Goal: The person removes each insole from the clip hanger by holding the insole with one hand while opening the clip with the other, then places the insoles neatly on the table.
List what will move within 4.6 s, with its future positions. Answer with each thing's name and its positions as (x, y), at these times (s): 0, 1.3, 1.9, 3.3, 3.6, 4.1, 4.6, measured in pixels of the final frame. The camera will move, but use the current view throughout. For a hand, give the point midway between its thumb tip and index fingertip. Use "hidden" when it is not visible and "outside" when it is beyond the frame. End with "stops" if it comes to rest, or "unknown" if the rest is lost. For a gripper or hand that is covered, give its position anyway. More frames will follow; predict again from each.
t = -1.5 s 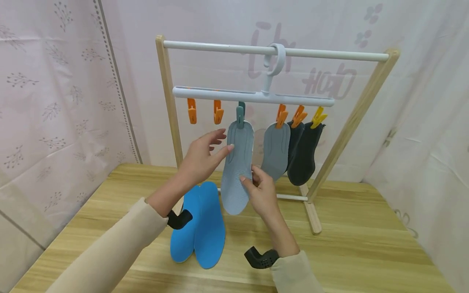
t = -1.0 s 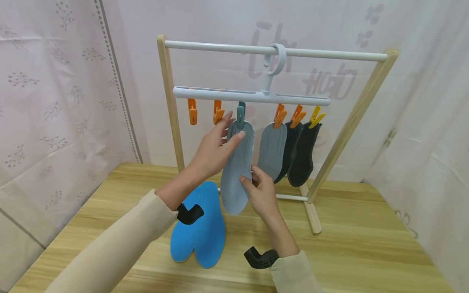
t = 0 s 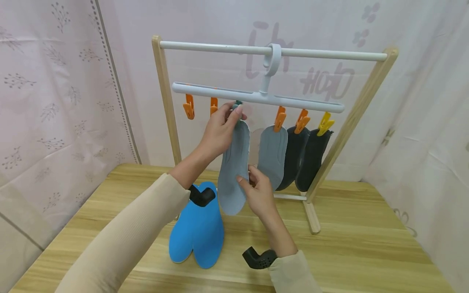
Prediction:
gray insole: (234, 168) (233, 169) (233, 169) (241, 185) (240, 192) (238, 199) (237, 205)
right hand: (245, 171) (244, 172) (243, 173) (251, 189) (251, 194) (249, 199) (248, 203)

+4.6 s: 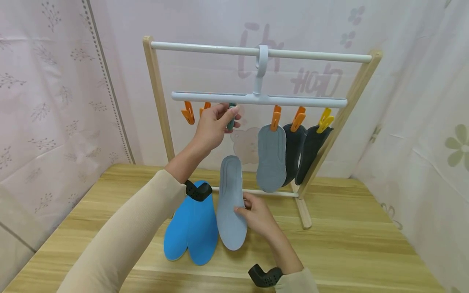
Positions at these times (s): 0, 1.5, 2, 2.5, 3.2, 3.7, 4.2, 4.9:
gray insole: (231, 203) (226, 221) stops
right hand: (242, 201) (236, 217) (236, 221) (238, 224) (239, 223) (243, 207) (250, 181) (280, 163)

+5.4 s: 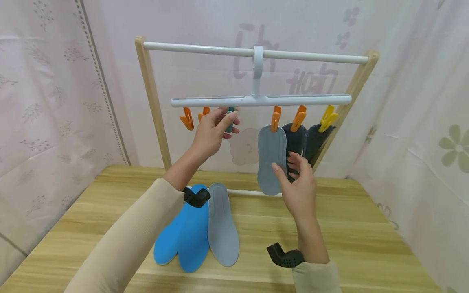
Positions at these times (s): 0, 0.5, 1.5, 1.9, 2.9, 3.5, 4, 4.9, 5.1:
gray insole: (272, 160) (267, 171) (267, 178) (268, 178) (265, 178) (259, 180) stops
left hand: (245, 114) (244, 113) (245, 111) (245, 112) (262, 140) (272, 129) (275, 128) stops
right hand: (290, 159) (282, 161) (279, 164) (280, 164) (276, 164) (267, 166) stops

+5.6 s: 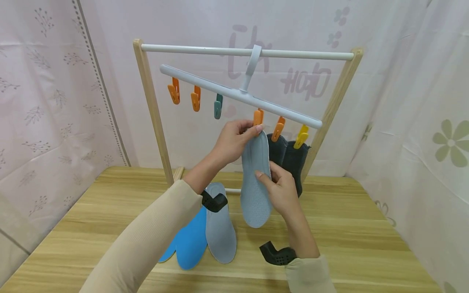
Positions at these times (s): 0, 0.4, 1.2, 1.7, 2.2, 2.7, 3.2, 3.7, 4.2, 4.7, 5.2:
gray insole: (256, 177) (255, 178) (254, 180) (256, 179) (256, 180) (257, 180) (259, 182) (259, 183) (258, 184) (256, 192) (252, 203)
left hand: (270, 128) (269, 129) (269, 119) (271, 119) (271, 119) (271, 119) (271, 120) (269, 120) stops
right hand: (263, 168) (263, 168) (261, 168) (263, 168) (263, 169) (264, 170) (266, 171) (265, 173) (265, 174) (261, 181) (258, 189)

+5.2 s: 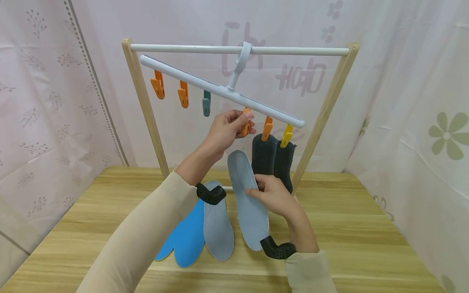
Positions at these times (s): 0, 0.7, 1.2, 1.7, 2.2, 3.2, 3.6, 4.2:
gray insole: (248, 200) (242, 210) (240, 215) (239, 216) (240, 220) (241, 224) stops
right hand: (253, 186) (249, 199) (248, 203) (248, 202) (247, 204) (251, 216) stops

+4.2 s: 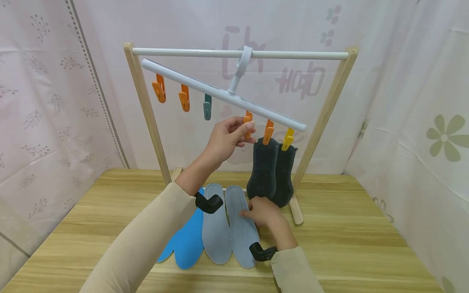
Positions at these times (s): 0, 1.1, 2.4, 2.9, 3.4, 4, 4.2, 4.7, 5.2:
black insole: (263, 169) (263, 169) (263, 171) (260, 174) (259, 174) (259, 175) stops
left hand: (261, 125) (261, 125) (262, 124) (263, 124) (261, 123) (263, 121) (266, 122) (273, 118) (284, 122)
right hand: (253, 217) (258, 203) (283, 166) (274, 169) (271, 172) (271, 173) (273, 175) (274, 174) (274, 171)

